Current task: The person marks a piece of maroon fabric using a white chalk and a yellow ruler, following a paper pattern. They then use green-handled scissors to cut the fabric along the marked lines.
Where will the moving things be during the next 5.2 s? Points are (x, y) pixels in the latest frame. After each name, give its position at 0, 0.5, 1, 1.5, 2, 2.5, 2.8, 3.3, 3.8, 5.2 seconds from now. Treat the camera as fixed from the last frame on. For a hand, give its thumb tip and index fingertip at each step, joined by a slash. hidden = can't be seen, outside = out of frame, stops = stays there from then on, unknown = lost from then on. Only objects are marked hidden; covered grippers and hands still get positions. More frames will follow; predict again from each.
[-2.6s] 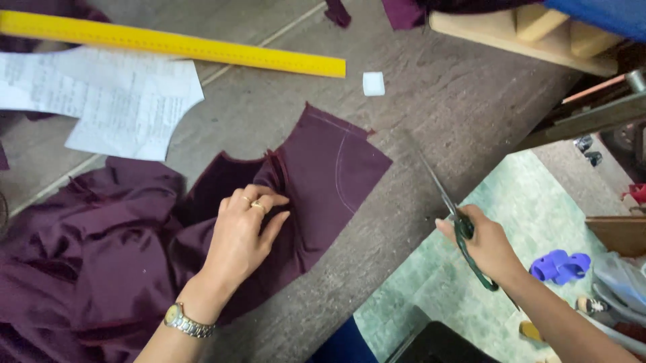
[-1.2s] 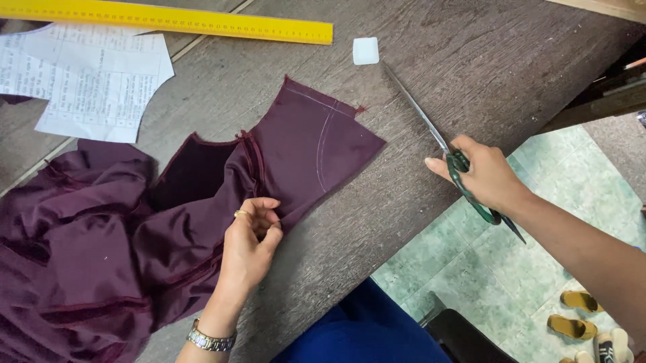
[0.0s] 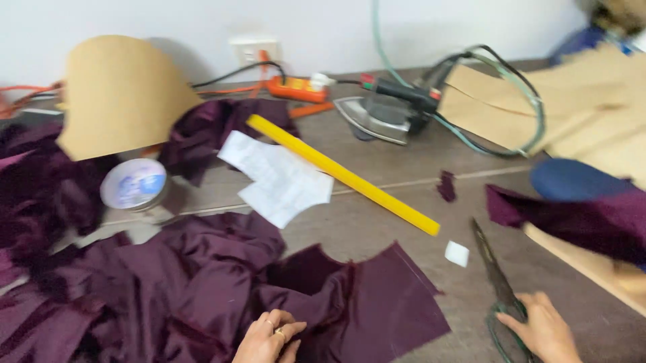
yellow ruler: (343, 175) (343, 175) (343, 175) (343, 175) (343, 175) (343, 175) (334, 165) (340, 174) (331, 330) (322, 358)
blue tailor's chalk: (150, 185) (150, 185) (162, 187) (157, 189) (160, 186) (274, 198) (395, 277) (440, 348) (431, 345) (410, 355)
left hand: (298, 339)/(304, 322) (198, 301)/(204, 283) (133, 320)/(141, 300) (130, 323)/(141, 305) (136, 320)/(148, 303) (222, 242)/(232, 235) (339, 208)/(355, 195) (365, 203)/(390, 192) (352, 348)/(365, 307) outside/(339, 336)
right hand: (500, 317)/(514, 297) (268, 209)/(268, 209) (183, 183)/(169, 176) (172, 194)/(168, 185) (162, 190)/(162, 185) (272, 194)/(280, 193) (395, 276)/(397, 276) (443, 351)/(437, 350) (433, 347)/(429, 355) (413, 354)/(417, 345)

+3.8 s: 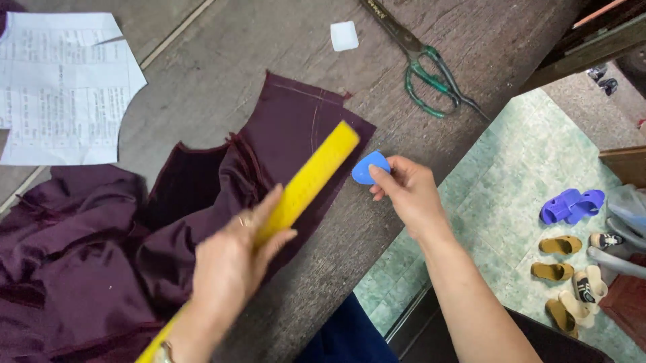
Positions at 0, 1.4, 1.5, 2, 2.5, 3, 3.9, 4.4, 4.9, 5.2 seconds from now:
yellow ruler: (252, 242) (273, 264) (273, 265) (278, 263) (279, 263) (280, 263) (174, 312) outside outside outside
blue tailor's chalk: (370, 168) (358, 191) (357, 191) (356, 191) (352, 193) (349, 192) (291, 182) outside outside outside
left hand: (292, 236)/(277, 187) (293, 265)/(280, 229) (294, 266)/(280, 231) (294, 267)/(280, 232) (294, 266)/(279, 232) (295, 265)/(281, 233) (211, 297)/(183, 260) (166, 342)/(120, 315) (97, 343)/(42, 317) (44, 297)/outside
right hand: (373, 169)/(373, 179) (358, 190)/(359, 177) (359, 191)/(359, 177) (358, 190)/(360, 177) (353, 192)/(359, 178) (348, 190)/(356, 181) (289, 183)/(294, 166) outside outside (301, 70)/(312, 87)

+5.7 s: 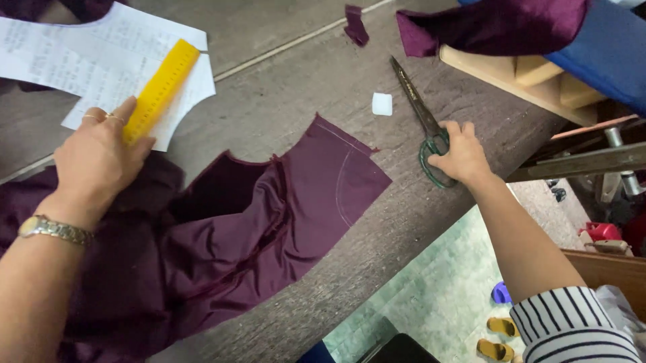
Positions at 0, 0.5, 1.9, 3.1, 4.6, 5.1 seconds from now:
green-handled scissors: (432, 129) (457, 188) (415, 292) stops
yellow ruler: (116, 149) (238, 160) stops
left hand: (151, 141)/(130, 99) (301, 176)/(305, 148) (327, 190)/(329, 156) stops
right hand: (430, 158)/(442, 126) (453, 198)/(447, 195) (421, 301)/(420, 325) (415, 301)/(405, 296) (415, 301)/(402, 300) (415, 301)/(406, 292)

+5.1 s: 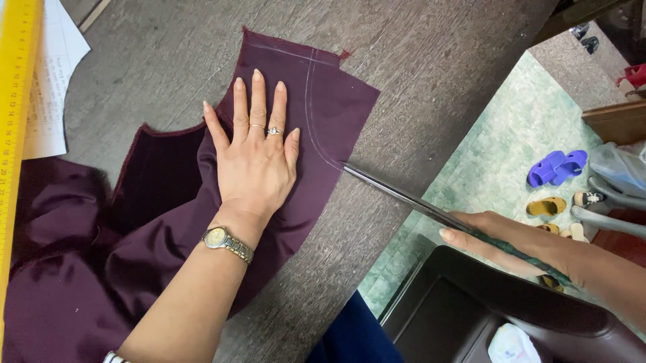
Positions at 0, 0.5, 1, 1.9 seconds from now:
green-handled scissors: (444, 219) (447, 222) (436, 221) (431, 225)
right hand: (444, 236)/(431, 225) (441, 232)/(458, 258) (426, 232)/(431, 256) (424, 236)/(440, 256)

